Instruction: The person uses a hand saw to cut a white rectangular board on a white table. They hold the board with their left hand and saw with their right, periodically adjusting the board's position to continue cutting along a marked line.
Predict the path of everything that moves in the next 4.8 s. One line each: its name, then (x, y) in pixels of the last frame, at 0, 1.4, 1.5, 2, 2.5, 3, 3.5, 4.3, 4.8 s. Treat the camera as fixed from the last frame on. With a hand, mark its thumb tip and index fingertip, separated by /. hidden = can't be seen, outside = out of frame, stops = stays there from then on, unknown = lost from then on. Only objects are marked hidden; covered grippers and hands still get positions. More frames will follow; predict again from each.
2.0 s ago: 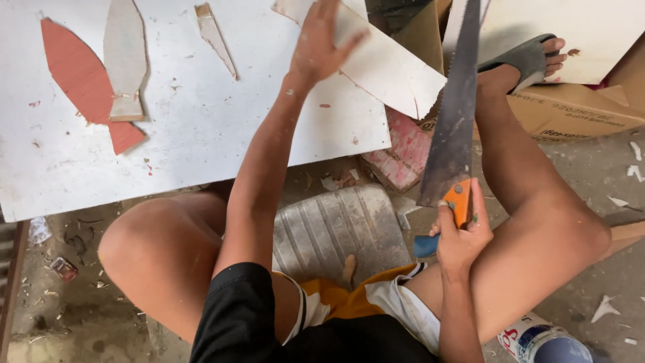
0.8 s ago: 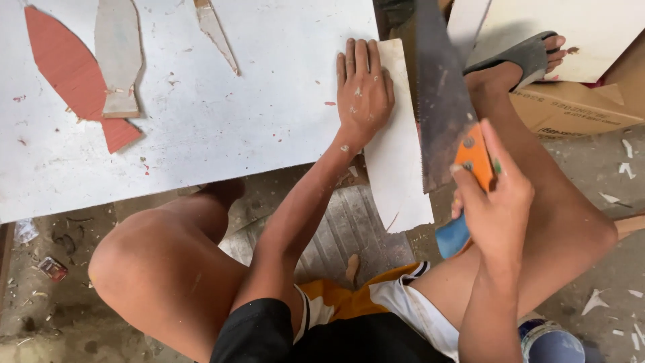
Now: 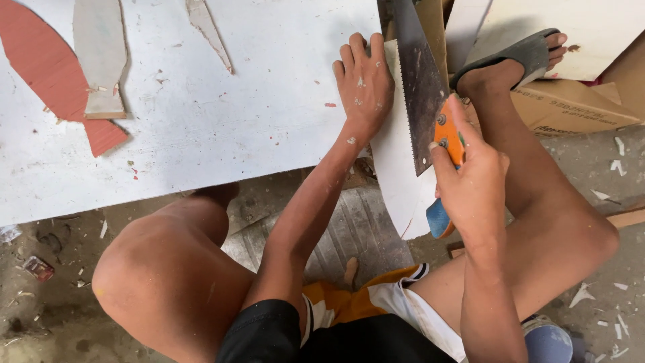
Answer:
hand saw with orange and blue handle: (427, 103) (427, 111) (419, 71) (419, 31) (446, 46) (451, 119) (428, 127) (415, 39) (434, 139)
white board with one curved edge: (400, 143) (395, 143) (395, 141) (396, 146) (386, 159) (403, 152) stops
left hand: (362, 73)/(375, 57) (357, 69)/(371, 58) (360, 64)/(372, 56) (361, 65)/(371, 56) (391, 64)/(385, 56) (357, 67)/(370, 67) (359, 69)/(373, 65) (365, 62)/(376, 62) (361, 68)/(376, 64)
right hand: (441, 149)/(451, 97) (446, 163)/(456, 103) (441, 125)/(452, 67) (435, 66)/(447, 4) (461, 96)/(500, 50) (473, 206)/(499, 192) (444, 208)/(473, 168) (437, 90)/(453, 44) (458, 214)/(484, 160)

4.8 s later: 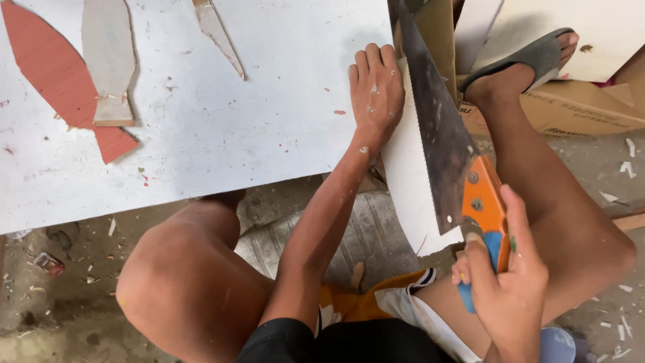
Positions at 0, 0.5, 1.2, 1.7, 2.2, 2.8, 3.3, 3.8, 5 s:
hand saw with orange and blue handle: (448, 153) (421, 34) (432, 37) (426, 17) (444, 59) (423, 20) (441, 94) (434, 103) (435, 9)
white board with one curved edge: (409, 159) (413, 159) (411, 159) (421, 148) (416, 150) (422, 147) (411, 146) (411, 146) (421, 147)
left hand: (372, 74)/(388, 70) (378, 68)/(388, 67) (382, 68)/(394, 68) (383, 58)/(393, 50) (384, 76)/(382, 36) (384, 73)/(387, 56) (379, 74)/(386, 66) (384, 72)/(386, 59) (384, 65)/(385, 49)
right hand: (472, 230)/(500, 176) (449, 71)/(460, 12) (458, 79)/(478, 30) (447, 67)/(462, 7) (456, 120)/(481, 69) (452, 50)/outside (464, 163)/(486, 112) (453, 180)/(467, 123) (446, 29)/outside

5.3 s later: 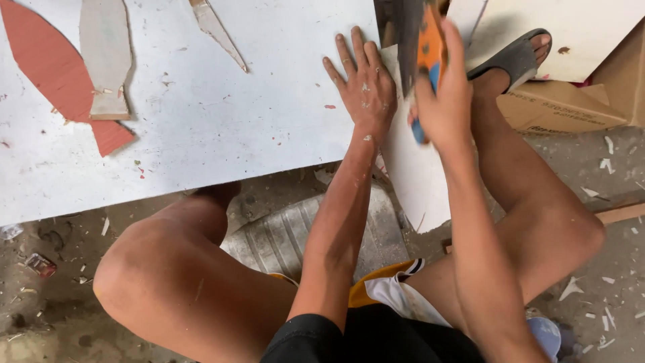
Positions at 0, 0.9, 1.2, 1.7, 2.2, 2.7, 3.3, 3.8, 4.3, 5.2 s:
hand saw with orange and blue handle: (417, 38) (414, 41) (440, 142) (416, 38) (424, 79) (524, 58) (492, 101) (479, 106) (477, 107) (473, 110)
white board with one curved edge: (407, 143) (407, 142) (404, 144) (407, 142) (405, 142) (409, 132) (415, 128) (414, 128) (410, 123) (407, 123)
left hand: (374, 62)/(370, 42) (373, 63)/(370, 43) (373, 62)/(371, 45) (372, 63)/(369, 46) (373, 61)/(368, 38) (370, 54)/(374, 51) (358, 57)/(366, 60) (356, 57)/(366, 61) (350, 59)/(364, 59) (342, 58)/(355, 55)
right hand: (426, 74)/(442, 21) (429, 79)/(438, 24) (464, 207)/(484, 150) (438, 72)/(446, 21) (448, 133)/(461, 81) (538, 124)/(594, 55) (505, 143)/(526, 99) (494, 146)/(512, 100) (492, 146)/(507, 101) (488, 148)/(499, 103)

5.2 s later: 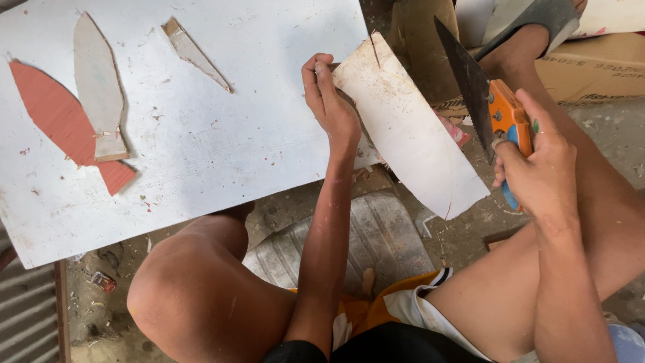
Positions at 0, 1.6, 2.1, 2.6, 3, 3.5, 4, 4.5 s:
hand saw with orange and blue handle: (484, 103) (471, 108) (478, 99) (487, 88) (496, 78) (432, 80) (428, 72) (422, 78)
white board with one curved edge: (403, 129) (403, 129) (416, 122) (426, 120) (368, 143) (375, 165) (370, 168) (366, 167)
left hand: (317, 68)/(333, 62) (313, 71)/(325, 65) (283, 114)/(281, 104) (310, 64)/(311, 62) (363, 40)/(373, 32) (370, 73)/(366, 59) (371, 66)/(368, 63) (366, 70)/(372, 64)

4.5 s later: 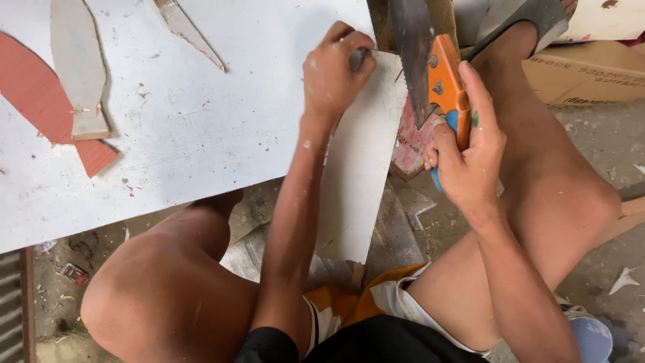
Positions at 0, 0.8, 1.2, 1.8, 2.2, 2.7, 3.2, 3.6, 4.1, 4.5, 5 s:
hand saw with orange and blue handle: (423, 63) (410, 72) (419, 133) (425, 156) (385, 35) (405, 52) (544, 23) (517, 30) (505, 32) (479, 44) (437, 47)
white board with one curved edge: (359, 156) (382, 163) (380, 163) (377, 161) (383, 163) (385, 159) (373, 162) (374, 161) stops
left hand: (363, 55)/(370, 50) (346, 69)/(362, 63) (345, 67)/(359, 61) (343, 69)/(358, 63) (351, 65)/(358, 57) (363, 59)/(343, 52) (366, 60)/(333, 42) (363, 61)/(336, 45) (363, 61)/(337, 46) (364, 61)/(338, 46) (358, 65)/(368, 51)
right hand: (444, 126)/(463, 67) (430, 134)/(440, 71) (443, 218)/(460, 164) (449, 253)/(470, 196) (404, 104)/(404, 29) (412, 109)/(428, 40) (537, 90)/(618, 23) (517, 88)/(575, 29) (507, 92)/(556, 34) (482, 99)/(521, 44) (451, 105)/(477, 50)

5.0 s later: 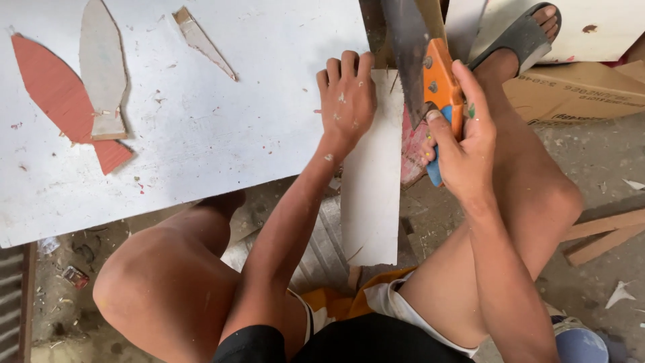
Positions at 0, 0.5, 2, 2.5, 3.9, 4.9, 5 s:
hand saw with orange and blue handle: (419, 63) (395, 77) (453, 61) (456, 62) (441, 70) (410, 69) (411, 71)
left hand: (354, 78)/(363, 66) (353, 74)/(360, 66) (350, 68)/(356, 53) stops
right hand: (433, 112)/(454, 65) (415, 120)/(426, 75) (468, 100)/(493, 54) (471, 101)/(499, 57) (455, 108)/(477, 64) (404, 106)/(404, 90) (401, 105)/(405, 89)

